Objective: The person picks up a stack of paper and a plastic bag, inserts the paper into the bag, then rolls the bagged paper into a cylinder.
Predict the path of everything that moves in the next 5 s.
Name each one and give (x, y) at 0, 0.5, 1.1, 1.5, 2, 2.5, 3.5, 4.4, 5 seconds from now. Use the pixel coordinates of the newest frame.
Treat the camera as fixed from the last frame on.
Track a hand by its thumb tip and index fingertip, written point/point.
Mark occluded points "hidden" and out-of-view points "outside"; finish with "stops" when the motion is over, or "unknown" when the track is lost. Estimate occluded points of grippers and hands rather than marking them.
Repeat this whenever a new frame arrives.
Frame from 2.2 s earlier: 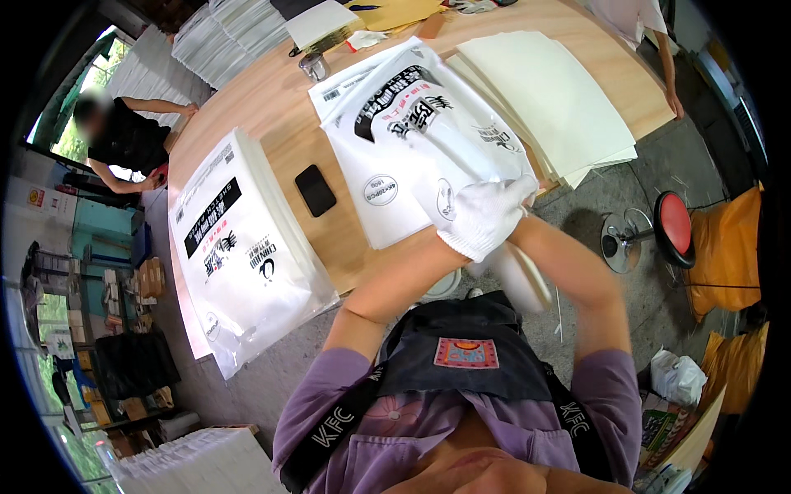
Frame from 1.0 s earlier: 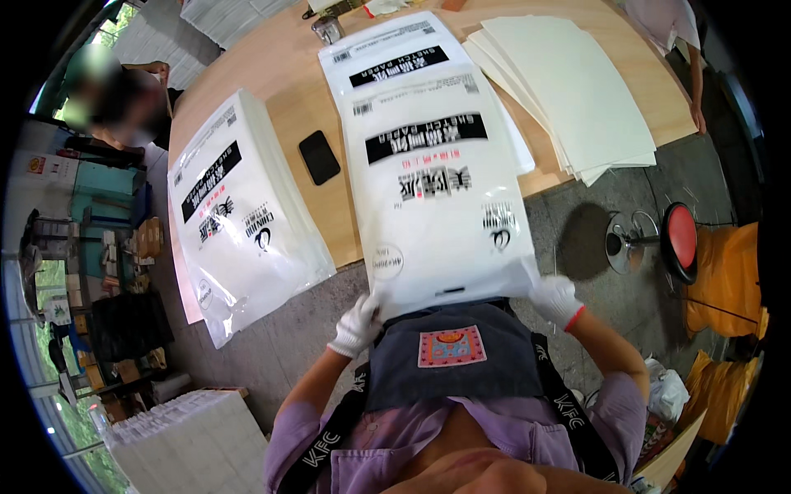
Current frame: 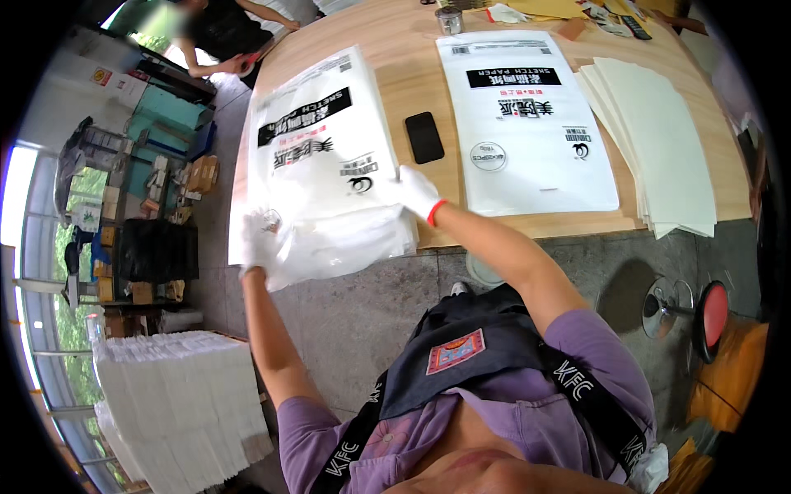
printed plastic bag: (525, 114) (525, 114) (525, 114) (525, 114) (535, 120) (542, 121) (543, 131) (524, 179) (531, 198)
stack of cream paper: (661, 138) (661, 138) (673, 189) (610, 217) (630, 225) (608, 248) (608, 227) (526, 216) (533, 203)
left hand: (267, 227)/(257, 218) (277, 223)/(264, 206) (596, 188)/(596, 192) (566, 195)/(564, 184) (552, 190)/(550, 184) (517, 100)/(519, 100) (573, 109)/(576, 102) (452, 261)/(449, 257) (429, 317)/(425, 308)
right hand: (377, 185)/(390, 178) (619, 206)/(633, 190) (632, 241)/(637, 241) (657, 250)/(651, 238) (640, 235)/(642, 242) (620, 283)/(622, 282) (624, 277)/(629, 275) (599, 281)/(604, 285) (581, 342)/(583, 353)

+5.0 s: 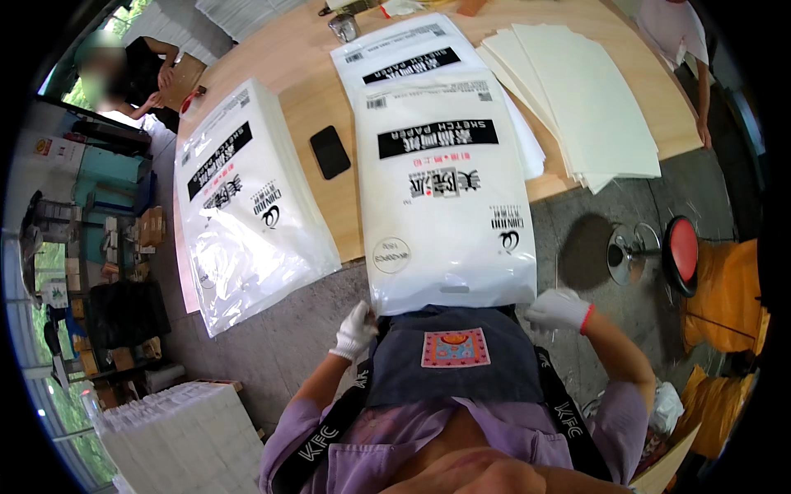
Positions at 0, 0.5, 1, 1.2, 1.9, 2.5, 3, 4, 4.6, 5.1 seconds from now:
printed plastic bag: (442, 185) (384, 179) (238, 190) (244, 194) (236, 197) stops
printed plastic bag: (408, 59) (408, 59) (408, 59) (408, 59) (408, 59) (408, 59) (437, 109) (450, 108) (430, 148) (425, 143)
stack of cream paper: (442, 191) (382, 180) (234, 193) hidden hidden hidden hidden hidden hidden hidden
stack of cream paper: (591, 99) (591, 99) (591, 99) (591, 99) (608, 117) (553, 194) (574, 197) (522, 220) (457, 211) (435, 216)
left hand: (374, 325)/(368, 318) (327, 261)/(313, 235) (219, 276)/(206, 271) (218, 283)/(207, 279) (478, 171)/(483, 163) (507, 197)/(489, 172) (452, 171)/(451, 164) (537, 188)/(550, 181) (439, 257)/(450, 238) (352, 242)/(348, 236)
right hand: (533, 314)/(539, 324) (464, 254)/(457, 249) (292, 221)/(307, 218) (367, 243)/(363, 236) (568, 174)/(574, 174) (581, 200)/(571, 190) (574, 221)/(579, 226) (529, 225)/(534, 222) (530, 213)/(542, 183) (513, 212)/(516, 199)

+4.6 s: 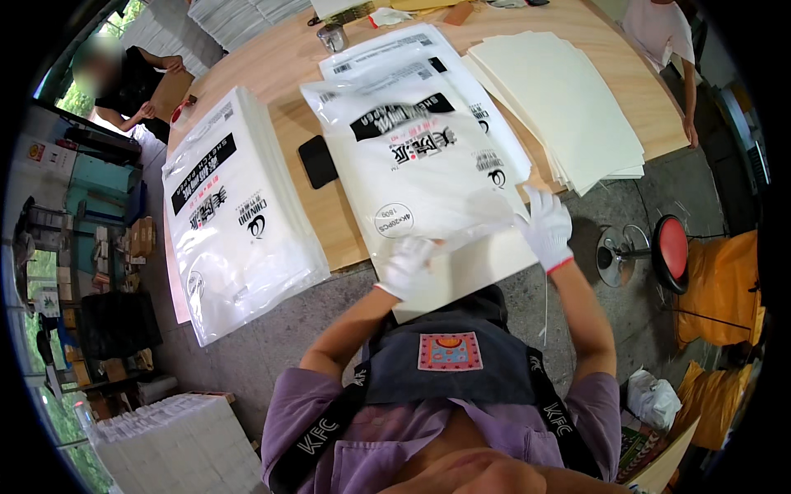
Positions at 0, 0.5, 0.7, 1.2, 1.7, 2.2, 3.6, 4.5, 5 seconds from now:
printed plastic bag: (418, 154) (412, 150) (415, 150) (432, 202) (416, 203) (351, 187) (234, 204) stops
printed plastic bag: (395, 52) (395, 52) (395, 52) (395, 52) (395, 52) (395, 52) (395, 52) (395, 52) (416, 112)
stack of cream paper: (445, 216) (424, 221) (427, 217) (432, 206) (415, 202) (339, 191) hidden hidden hidden
stack of cream paper: (566, 105) (566, 105) (566, 105) (566, 105) (566, 105) (566, 105) (594, 111) (552, 194) (527, 190)
left hand: (428, 263)/(439, 243) (342, 249)/(338, 243) (355, 247)/(351, 242) (367, 311)/(358, 316) (338, 309)/(339, 301) (286, 290)/(276, 274) (475, 203)/(481, 201) (523, 216)/(519, 189) (415, 119)/(420, 114)
right hand: (517, 217)/(528, 188) (501, 217)/(503, 204) (509, 207)/(513, 204) (528, 311)/(532, 307) (531, 251)/(523, 255) (432, 262)/(424, 261) (578, 179)/(579, 176) (545, 196)/(551, 210) (541, 244)/(547, 241)

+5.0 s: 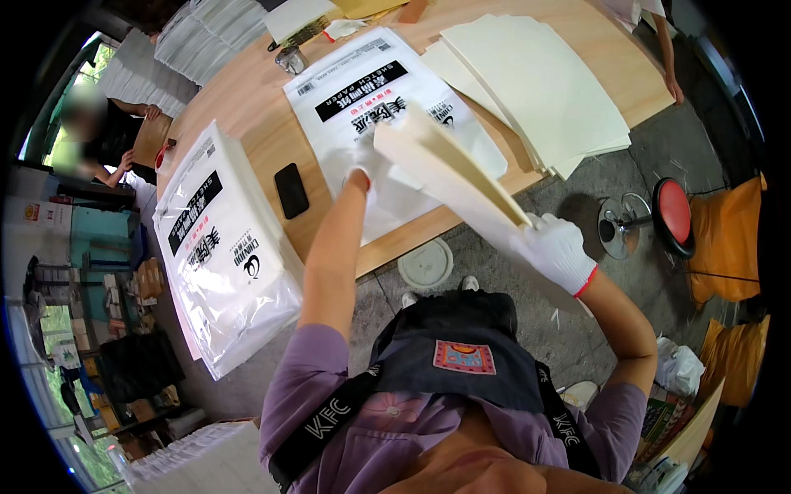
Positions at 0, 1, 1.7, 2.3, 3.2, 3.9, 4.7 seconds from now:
printed plastic bag: (383, 123) (397, 169) (410, 209) (200, 235) (220, 238) stops
stack of cream paper: (482, 204) (404, 228) (409, 210) (202, 233) hidden hidden hidden
stack of cream paper: (544, 89) (544, 89) (544, 89) (544, 89) (551, 88) (505, 195) (494, 171)
left hand: (386, 129)/(390, 123) (443, 269)/(447, 259) (363, 301)/(366, 297) (163, 330)/(164, 326) (257, 248)/(247, 220) (443, 194)/(446, 192) (420, 178)/(423, 177)
right hand: (526, 242)/(532, 238) (514, 223)/(513, 198) (523, 246)/(518, 249) (297, 246)/(312, 254) (550, 162)/(556, 155) (563, 198)/(553, 191) (518, 209)/(536, 206)

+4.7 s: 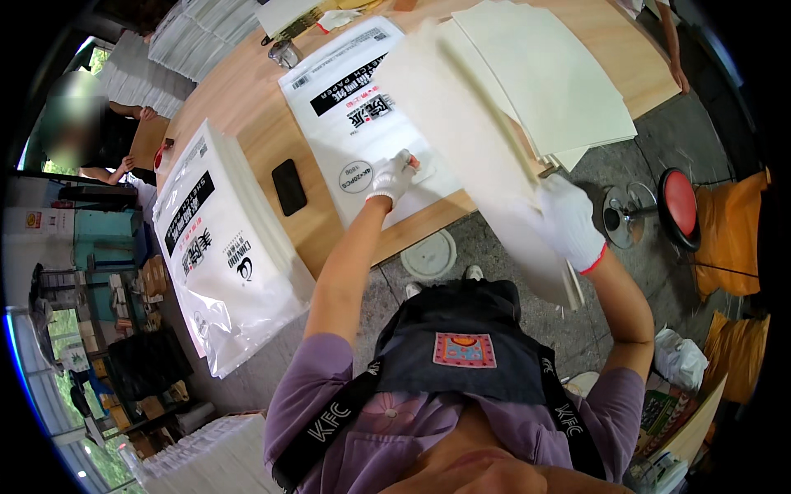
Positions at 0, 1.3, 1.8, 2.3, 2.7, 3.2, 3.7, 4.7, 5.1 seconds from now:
printed plastic bag: (368, 121) (384, 137) (386, 177) (398, 193) (380, 199) (203, 250) (214, 246) stops
stack of cream paper: (488, 167) (417, 217) (397, 237) (389, 198) (366, 207) (199, 254) hidden hidden hidden
stack of cream paper: (554, 77) (554, 77) (554, 77) (554, 77) (554, 77) (554, 77) (554, 77) (505, 181) (525, 178)
left hand: (415, 170)/(418, 170) (433, 206)/(438, 199) (341, 268)/(336, 264) (361, 344)/(360, 333) (332, 285)/(336, 281) (188, 343)/(186, 335) (312, 339)/(306, 337) (453, 185)/(435, 157) (444, 187)/(434, 169)
right hand: (516, 204)/(535, 200) (455, 226)/(440, 207) (520, 251)/(523, 247) (522, 294)/(530, 292) (469, 262)/(460, 257) (261, 259)/(275, 261) (503, 153)/(517, 135) (552, 180)/(542, 172) (534, 185)/(544, 192)

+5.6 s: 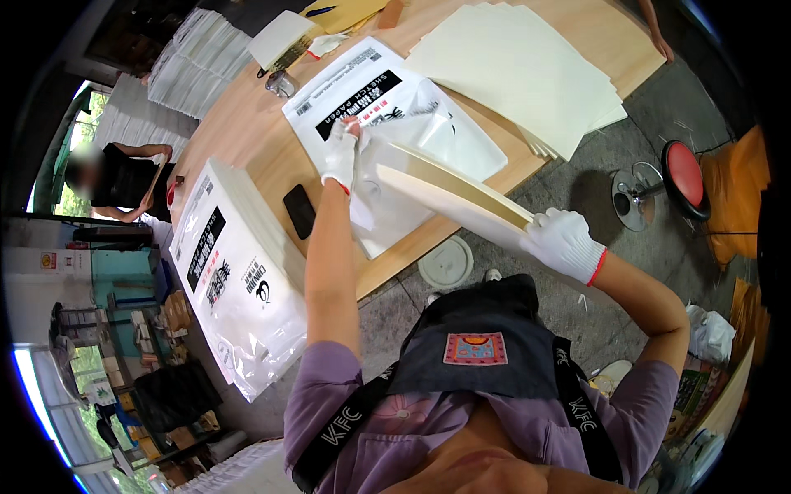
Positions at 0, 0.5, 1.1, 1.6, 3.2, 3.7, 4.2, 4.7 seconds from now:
printed plastic bag: (389, 138) (363, 155) (391, 169) (398, 207) (235, 281) stops
stack of cream paper: (494, 216) (480, 227) (428, 226) (402, 219) hidden hidden hidden hidden
stack of cream paper: (531, 74) (531, 74) (531, 74) (531, 74) (531, 74) (533, 72) (513, 174) (529, 175)
left hand: (357, 127)/(356, 120) (495, 226)/(503, 216) (384, 257)/(382, 251) (375, 315)/(374, 310) (358, 347)/(356, 350) (464, 199)/(468, 198) (443, 196)/(449, 197) (529, 233)/(518, 188)
right hand: (534, 244)/(541, 235) (463, 200)/(439, 186) (507, 193)/(501, 165) (526, 257)/(518, 234) (525, 165)/(528, 142) (573, 139)/(571, 131) (546, 208)/(540, 198) (532, 171)/(540, 175)

